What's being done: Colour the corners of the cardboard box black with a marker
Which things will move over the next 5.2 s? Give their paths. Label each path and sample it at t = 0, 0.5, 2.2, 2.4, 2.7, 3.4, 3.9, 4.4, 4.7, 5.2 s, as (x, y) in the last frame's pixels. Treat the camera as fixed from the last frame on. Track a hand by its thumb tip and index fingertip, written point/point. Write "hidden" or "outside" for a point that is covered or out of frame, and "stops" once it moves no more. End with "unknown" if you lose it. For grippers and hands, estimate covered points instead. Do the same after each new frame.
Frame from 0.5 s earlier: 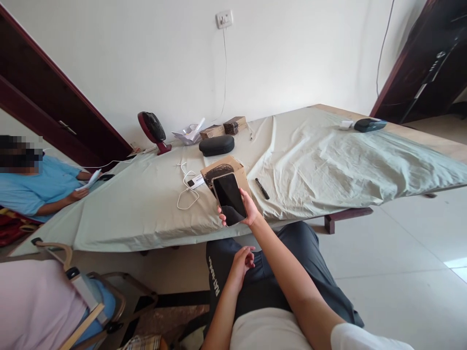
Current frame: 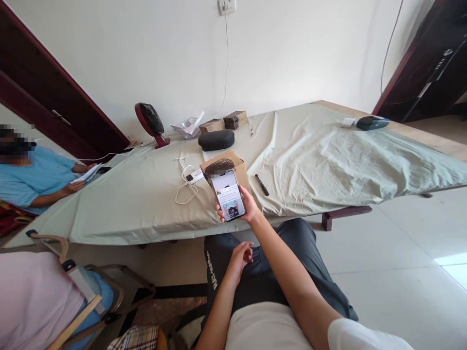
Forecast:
cardboard box with blackened corners: (225, 168) (225, 168) (214, 180) (222, 175) (237, 172) (240, 172) (235, 181) (235, 188) (236, 189) (238, 176)
dark smartphone: (228, 195) (229, 195) (278, 172) stops
left hand: (251, 242)/(253, 246) (249, 240)/(251, 244) (214, 195)/(208, 189) (223, 193)/(218, 185) (206, 192)/(190, 181) (211, 197)/(210, 194) (204, 199)/(212, 187) (189, 192)/(203, 189) (195, 192)/(211, 194) (225, 206)/(221, 193)
right hand: (236, 183)/(219, 193) (235, 182)/(218, 196) (268, 183)/(271, 176) (247, 190)/(250, 168) (255, 182)/(263, 159) (276, 168)/(269, 159) (271, 171)/(264, 162) (274, 166)/(264, 169) (266, 170)/(263, 171) (264, 174)/(264, 161)

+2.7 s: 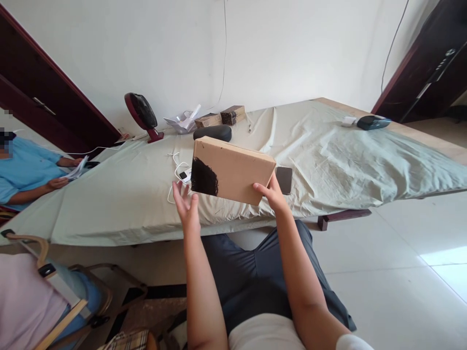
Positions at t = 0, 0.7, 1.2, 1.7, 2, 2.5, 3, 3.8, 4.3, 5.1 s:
cardboard box with blackened corners: (233, 171) (236, 172) (231, 182) (230, 190) (232, 190) (234, 177) (233, 173) (238, 172) (234, 175) (227, 178)
left hand: (199, 193)/(182, 180) (205, 198)/(203, 194) (196, 201)/(205, 187) (180, 193)/(196, 188) (187, 192)/(204, 194) (220, 208)/(216, 193) (215, 202)/(205, 185) (208, 200)/(207, 187) (205, 198)/(205, 182) (199, 201)/(201, 182)
right hand: (253, 183)/(262, 158) (276, 168)/(268, 158) (270, 171)/(263, 161) (274, 166)/(263, 169) (265, 170)/(262, 171) (262, 174)/(263, 160) (271, 172)/(266, 165) (278, 167)/(265, 169) (271, 178)/(268, 174) (267, 190)/(261, 164)

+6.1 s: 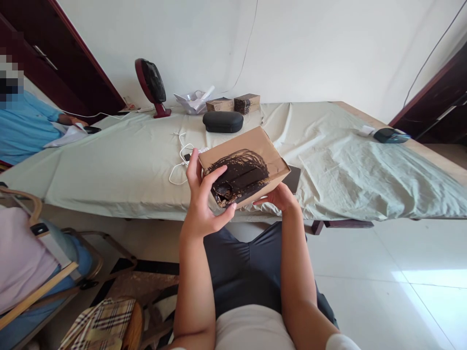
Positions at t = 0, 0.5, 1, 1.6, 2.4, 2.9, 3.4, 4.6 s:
cardboard box with blackened corners: (242, 169) (244, 170) (240, 173) (231, 176) (222, 183) (223, 183) (223, 184) (225, 177)
black marker pen: hidden hidden hidden hidden (265, 179) (272, 170) (275, 171) (249, 203)
small black marker cap: hidden hidden hidden hidden (261, 171) (272, 160) (276, 162) (267, 180)
left hand: (235, 202)/(227, 168) (240, 204)/(229, 170) (228, 200)/(223, 164) (212, 189)/(204, 157) (216, 189)/(192, 160) (216, 187)/(192, 161) (217, 188)/(193, 160) (226, 193)/(195, 164)
right hand: (266, 178)/(257, 179) (266, 181)/(257, 180) (264, 185)/(255, 182) (262, 188)/(253, 188) (264, 183)/(267, 179) (270, 177)/(267, 180) (271, 175)/(268, 174) (233, 188)/(234, 192)

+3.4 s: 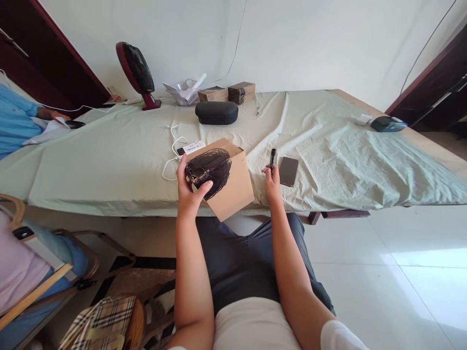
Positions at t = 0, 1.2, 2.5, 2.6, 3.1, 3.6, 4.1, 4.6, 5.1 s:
cardboard box with blackened corners: (218, 178) (220, 171) (210, 169) (210, 170) (212, 170) (213, 169) (213, 171) (211, 171) (205, 166)
black marker pen: (273, 163) (247, 197) (249, 190) (257, 182) (266, 174) (269, 177) (268, 173) (268, 176) (261, 180)
small black marker cap: (274, 154) (266, 172) stops
left hand: (212, 182)/(185, 154) (222, 187)/(188, 158) (225, 185)/(215, 153) (224, 188)/(218, 155) (217, 192)/(207, 157) (217, 193)/(197, 155) (214, 197)/(191, 160) (210, 197)/(183, 160) (207, 194)/(174, 159)
right hand: (268, 167)/(265, 166) (229, 182)/(231, 187) (233, 173)/(232, 173) (240, 168)/(240, 170) (251, 168)/(256, 174) (250, 167)/(253, 173) (252, 167)/(256, 173) (247, 171)/(251, 170) (242, 179)/(245, 178)

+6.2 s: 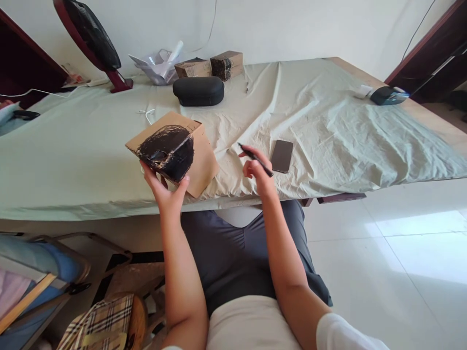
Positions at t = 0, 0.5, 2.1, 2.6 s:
black marker pen: (255, 159) (274, 161) (233, 168) (236, 163)
small black marker cap: (258, 159) (258, 159) (220, 164) (224, 155)
left hand: (187, 177)/(146, 159) (247, 165)/(241, 159) (218, 158)/(217, 163) (227, 159)/(226, 155)
right hand: (249, 162)/(243, 152) (274, 162)/(276, 152) (241, 169)/(239, 166) (235, 166)/(234, 163)

